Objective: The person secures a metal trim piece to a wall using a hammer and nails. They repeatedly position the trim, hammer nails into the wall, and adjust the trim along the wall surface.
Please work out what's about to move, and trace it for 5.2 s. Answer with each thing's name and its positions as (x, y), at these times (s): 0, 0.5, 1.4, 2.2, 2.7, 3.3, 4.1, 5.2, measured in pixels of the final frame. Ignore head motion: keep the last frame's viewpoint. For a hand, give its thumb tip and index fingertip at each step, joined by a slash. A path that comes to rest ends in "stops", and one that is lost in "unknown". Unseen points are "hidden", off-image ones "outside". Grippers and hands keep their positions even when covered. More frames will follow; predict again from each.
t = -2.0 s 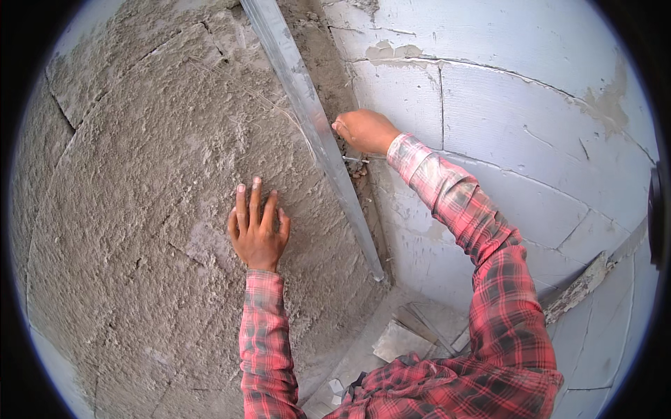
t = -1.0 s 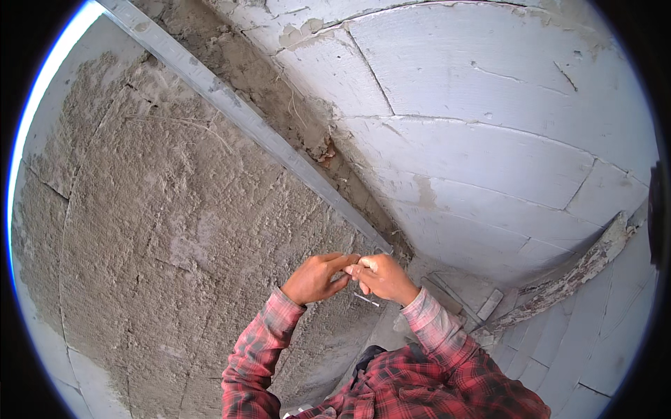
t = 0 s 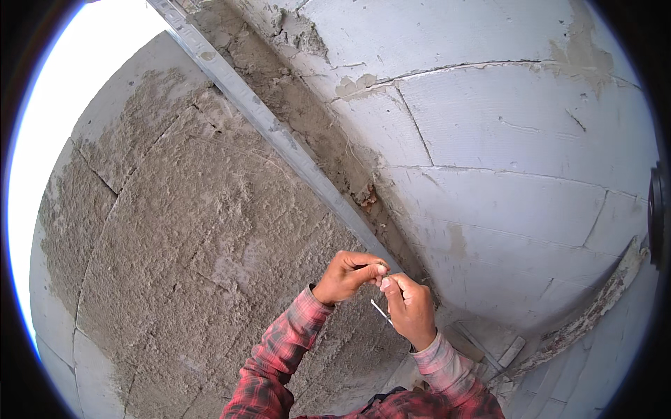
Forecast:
claw hammer with wooden handle: hidden hidden hidden hidden hidden hidden outside (373, 395)
nail with tie wire: (381, 309) (359, 243) (359, 225) (330, 210) (361, 305) (392, 400) outside (344, 402)
left hand: (381, 270)/(386, 271) (354, 216)/(361, 214) (359, 196)/(362, 195) (332, 180)/(334, 178) unknown
right hand: (386, 283)/(383, 289) (390, 267)/(383, 252) (415, 372)/(416, 370) (439, 377)/(448, 366) (435, 399)/(440, 398) (447, 400)/(448, 395) outside (389, 407)/(392, 383)

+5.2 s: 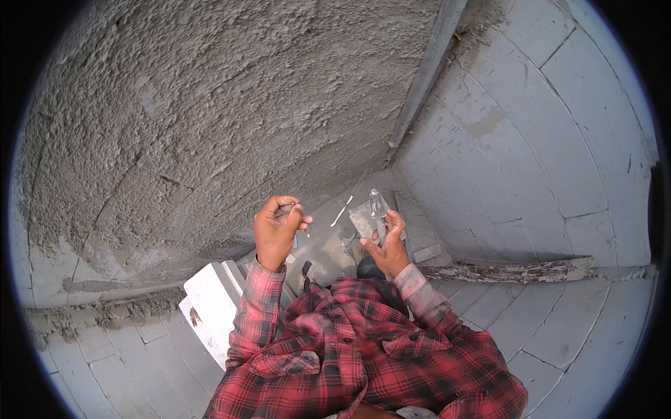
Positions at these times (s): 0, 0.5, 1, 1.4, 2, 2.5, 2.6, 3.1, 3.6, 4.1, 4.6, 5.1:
claw hammer with wooden handle: (379, 215) (484, 165) (499, 130) (507, 76) (489, 53) (484, 52) (485, 51) (487, 48) (486, 47) (500, 66) (487, 73) (485, 78)
nail with tie wire: (340, 213) (440, 179) (448, 149) (451, 104) (450, 36) (445, 44) (444, 43) (445, 44) (449, 43) stops
left hand: (298, 208)/(298, 202) (415, 158)/(416, 157) (415, 132)/(416, 131) (429, 76)/(431, 73) (443, 38)/(445, 34) (435, 42)/(434, 40) (436, 43)/(434, 40) (437, 46)/(440, 42) (437, 49)/(449, 47) (437, 43)/(446, 40) (436, 41)/(447, 37) (434, 46)/(445, 39)
right hand: (365, 240)/(383, 212) (453, 170)/(443, 167) (462, 147)/(459, 148) (463, 90)/(469, 88) (445, 42)/(453, 42) (441, 48)/(447, 46) (442, 48)/(448, 47) (444, 47)/(451, 46) (447, 49)/(453, 45) (462, 68)/(477, 65) (456, 75)/(456, 76) (454, 77)/(453, 78)

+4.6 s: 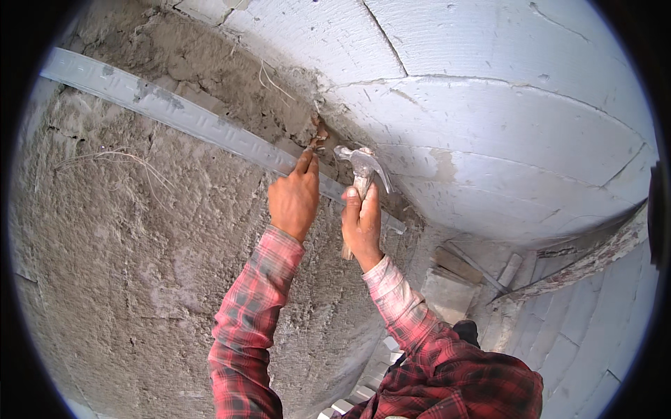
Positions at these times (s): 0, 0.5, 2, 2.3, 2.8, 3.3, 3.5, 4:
claw hammer with wooden handle: (361, 183) (370, 188) (343, 188) (359, 189) (352, 188) (404, 194) (416, 218) (448, 251)
nail with tie wire: (316, 146) (318, 152) (314, 159) (319, 154) (317, 155) (360, 214) (390, 244) (402, 273)
left hand: (307, 177)/(311, 154) (311, 183)/(313, 159) (310, 190)/(310, 166) (310, 185)/(309, 164) (310, 184)/(308, 164) (340, 234)/(351, 215) (384, 256)/(378, 239) (407, 278)/(407, 271)
right hand: (354, 192)/(361, 180) (356, 192)/(362, 184) (331, 196)/(344, 183) (349, 194)/(358, 187) (340, 192)/(351, 183) (375, 199)/(392, 182) (396, 222)/(406, 203) (434, 252)/(440, 234)

